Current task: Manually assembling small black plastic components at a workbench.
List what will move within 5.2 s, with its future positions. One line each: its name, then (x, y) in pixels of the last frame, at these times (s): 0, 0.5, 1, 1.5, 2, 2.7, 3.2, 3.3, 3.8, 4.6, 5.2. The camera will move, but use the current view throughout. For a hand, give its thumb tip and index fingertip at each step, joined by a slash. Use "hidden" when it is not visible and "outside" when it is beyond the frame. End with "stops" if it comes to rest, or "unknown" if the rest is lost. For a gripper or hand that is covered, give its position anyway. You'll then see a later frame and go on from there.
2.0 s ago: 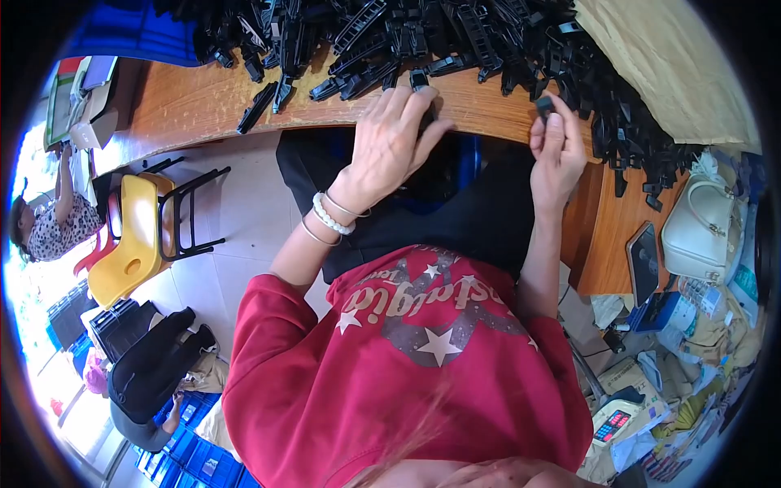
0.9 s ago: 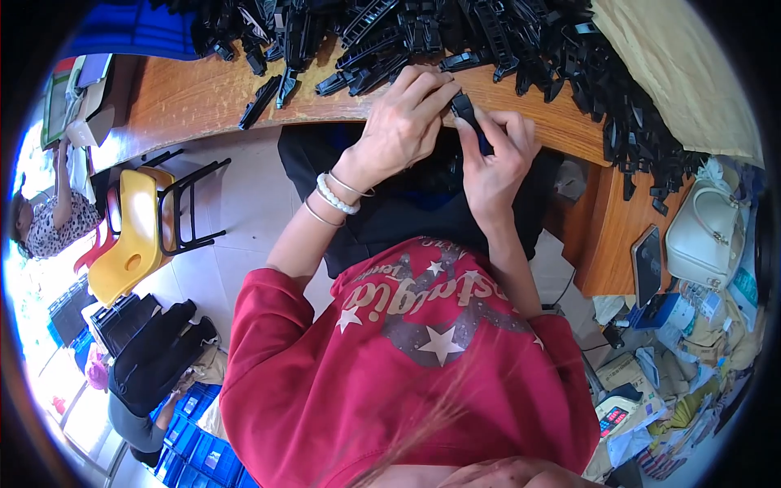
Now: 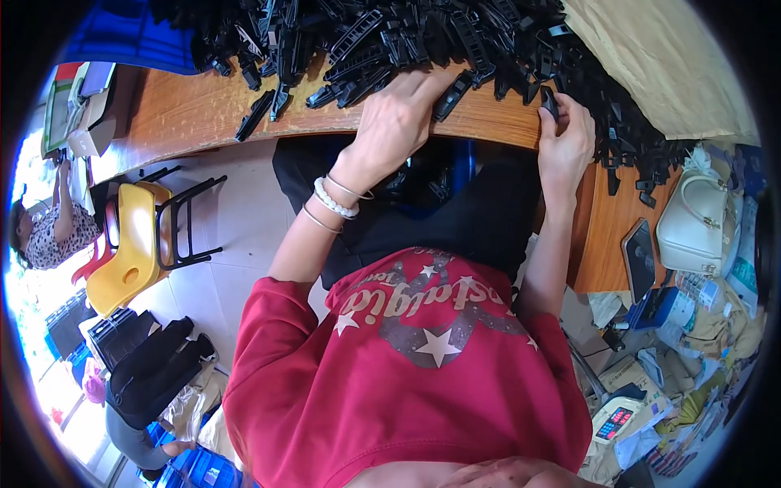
long black plastic part: (451, 95) (475, 120) (472, 129) hidden hidden hidden hidden hidden hidden hidden hidden
small black plastic cap: (549, 102) (497, 138) (482, 136) hidden hidden hidden hidden hidden hidden hidden hidden
small black plastic cap: hidden (546, 100) (546, 100) (546, 99) (532, 115) (497, 111) (528, 113) (509, 109) (475, 134) (493, 121) (475, 127)
left hand: (433, 106)/(447, 84) (464, 129)/(471, 104) (461, 124)/(468, 108) (472, 69)/(499, 47) (459, 115)/(464, 92) (447, 121)/(447, 102) (442, 122)/(446, 103) (442, 123)/(446, 104) (459, 145)/(466, 123) (434, 122)/(435, 98) (439, 122)/(442, 108)
right hand: (542, 111)/(554, 98) (490, 148)/(506, 131) (476, 148)/(492, 135) (536, 98)/(549, 93) (522, 111)/(530, 107) (521, 122)/(523, 110) (524, 119)/(519, 103) (519, 119)/(510, 106) (491, 139)/(480, 127) (496, 134)/(503, 110) (476, 145)/(476, 124)

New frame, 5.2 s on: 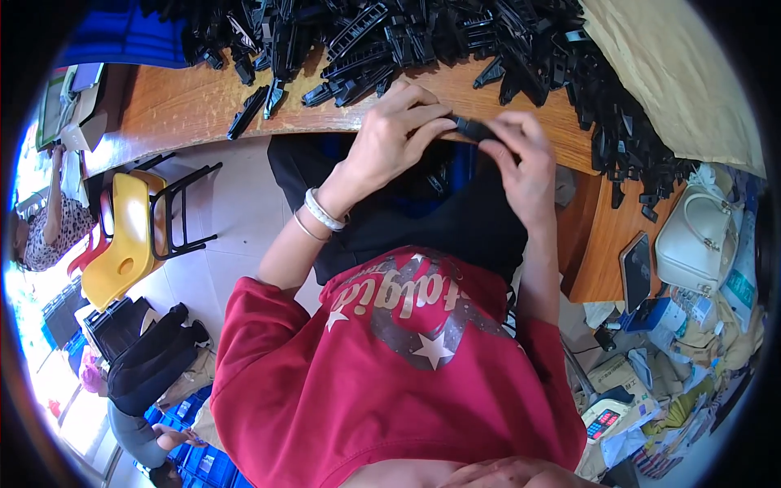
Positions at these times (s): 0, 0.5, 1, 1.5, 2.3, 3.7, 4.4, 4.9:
long black plastic part: (491, 73) (484, 93) (478, 112) (482, 121) hidden hidden hidden hidden
small black plastic cap: hidden (572, 84) (559, 74) (512, 129) hidden hidden hidden hidden
small black plastic cap: hidden hidden hidden hidden (569, 103) (500, 132) stops
left hand: (443, 125)/(448, 111) (515, 90)/(535, 72) (465, 146)/(476, 132) (460, 122)/(464, 105) (496, 122)/(503, 100) (463, 127)/(467, 110) (464, 132)/(475, 115) (468, 134)/(477, 118)
right hand: (480, 150)/(481, 129) (564, 75)/(568, 71) (549, 68)/(566, 67) (506, 142)/(514, 120) (564, 105)/(577, 104) (507, 143)/(509, 123) (493, 140)/(498, 122) (501, 145)/(507, 124)

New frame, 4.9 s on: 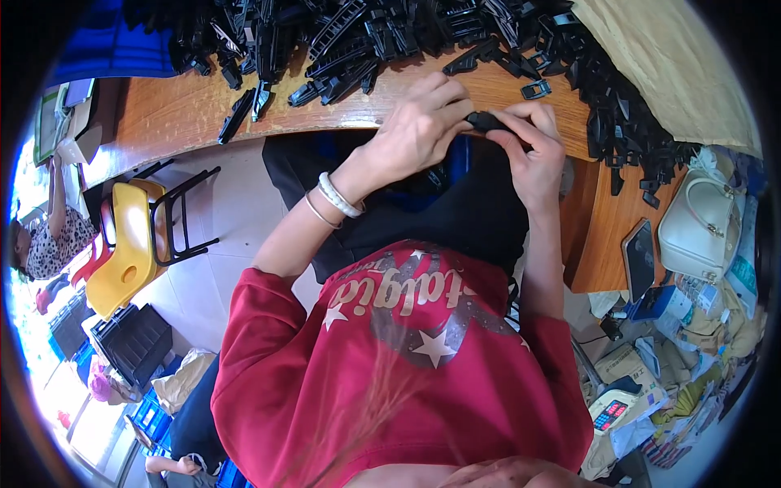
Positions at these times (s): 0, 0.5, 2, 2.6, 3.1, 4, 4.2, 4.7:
long black plastic part: (470, 57) (472, 58) (468, 111) hidden hidden hidden hidden hidden
small black plastic cap: (536, 89) (533, 90) (485, 115) hidden hidden hidden hidden hidden
small black plastic cap: hidden hidden hidden (488, 63) (505, 70) (529, 82) (532, 88) (526, 94)
left hand: (459, 124)/(467, 107) (447, 96)/(472, 68) (458, 120)/(463, 102) (452, 22)/(439, 2) (481, 100)/(482, 83) (477, 89)/(475, 78) (484, 92)/(479, 82) (487, 96)/(480, 86)
right hand: (493, 133)/(498, 112) (535, 106)/(536, 85) (490, 126)/(491, 105) (496, 72)/(500, 59) (556, 87)/(548, 74) (531, 91)/(530, 83) (532, 97)/(531, 87) (524, 99)/(526, 86)

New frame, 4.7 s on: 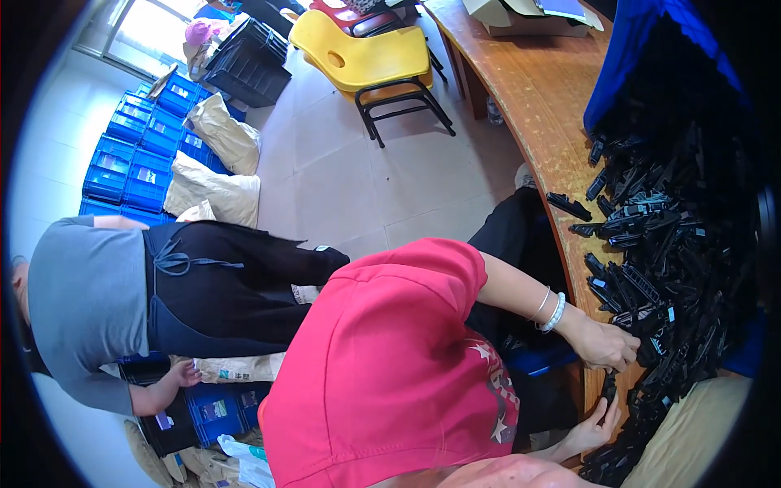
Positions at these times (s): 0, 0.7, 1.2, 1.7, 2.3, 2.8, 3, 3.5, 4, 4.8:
long black plastic part: hidden hidden (624, 313) (612, 336) (593, 360) (591, 357) (590, 357) (593, 356) hidden hidden
small black plastic cap: hidden hidden (629, 384) (601, 378) (595, 377) (587, 377) (584, 376) (588, 366) hidden hidden
long black plastic part: hidden hidden hidden (621, 285) (621, 285) (621, 285) (621, 285) (621, 285) (623, 289) (601, 356)
left hand: (602, 374)/(608, 367) (589, 371)/(608, 358) (619, 322)/(635, 305) (594, 337)/(619, 339) (586, 351)/(605, 346) (584, 348)/(599, 345) (584, 346)/(599, 344) (583, 351)/(598, 349) (616, 288)/(632, 273) (583, 349)/(591, 347)
right hand: (605, 397)/(612, 394) (565, 399)/(577, 394) (631, 383)/(633, 385) (596, 380)/(608, 381) (587, 384)/(601, 381) (575, 382)/(591, 383) (572, 382)/(587, 383) (578, 368)/(592, 371) (582, 386)/(592, 381) (610, 387)/(623, 384)

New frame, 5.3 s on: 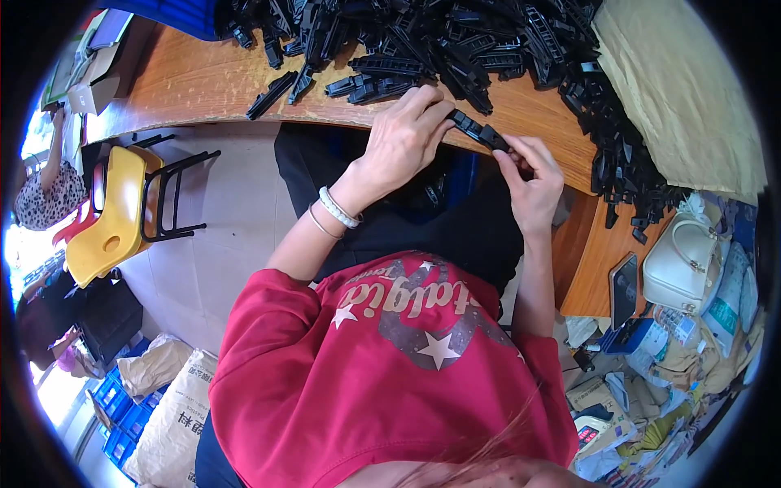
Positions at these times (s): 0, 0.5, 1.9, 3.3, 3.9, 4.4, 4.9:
long black plastic part: (475, 94) (475, 94) (499, 132) hidden hidden hidden hidden
long black plastic part: hidden (475, 70) (475, 70) (487, 80) (497, 131) stops
small black plastic cap: hidden hidden (561, 124) (561, 124) (555, 123) (527, 132) (510, 144)
left hand: (449, 123)/(450, 108) (462, 124)/(465, 104) (470, 137)/(488, 116) (468, 84)/(483, 63) (481, 144)/(485, 129) (477, 132)/(483, 111) (474, 135)/(481, 117)
right hand: (498, 154)/(503, 135) (476, 187)/(482, 171) (518, 159)/(528, 143) (506, 170)/(503, 159) (549, 125)/(569, 112) (528, 145)/(537, 133) (516, 154)/(522, 138)

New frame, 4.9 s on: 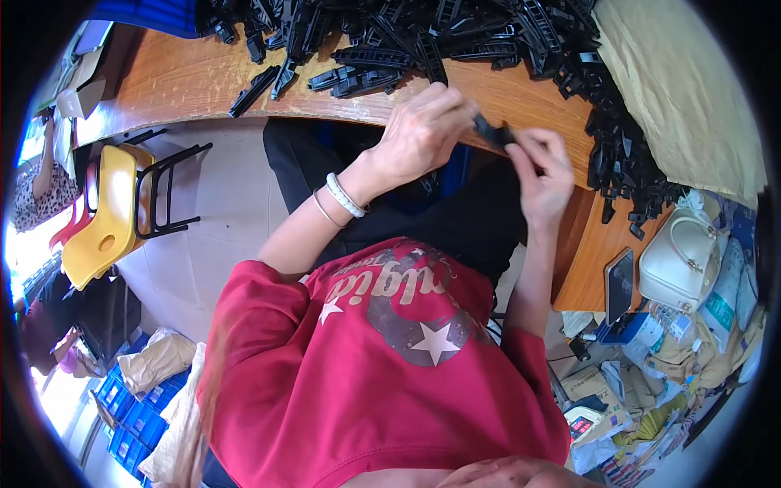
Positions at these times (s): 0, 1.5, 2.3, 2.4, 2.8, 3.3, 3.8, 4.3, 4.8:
long black plastic part: (431, 60) (443, 66) (476, 89) (471, 114) (489, 117) hidden hidden hidden hidden
small black plastic cap: hidden hidden (529, 117) (530, 119) (513, 131) hidden hidden hidden hidden
bunch of small black plastic caps: (630, 185) (630, 185) (630, 185) (630, 185) (630, 185) (630, 185) (640, 208) (636, 156) (604, 127)
left hand: (467, 127)/(474, 109) (439, 102)/(446, 77) (449, 117)/(474, 92) (450, 115)/(484, 92) (468, 113)/(481, 96) (475, 157)/(478, 112) (603, 227)/(629, 225) (610, 177)/(616, 168) (581, 142)/(579, 127)
right hand: (510, 147)/(516, 131) (540, 122)/(535, 118) (528, 127)/(538, 113) (528, 131)/(538, 119) (513, 147)/(522, 128) (466, 183)/(474, 162) (640, 230)/(649, 224) (648, 170)/(645, 161) (623, 149)/(629, 134)

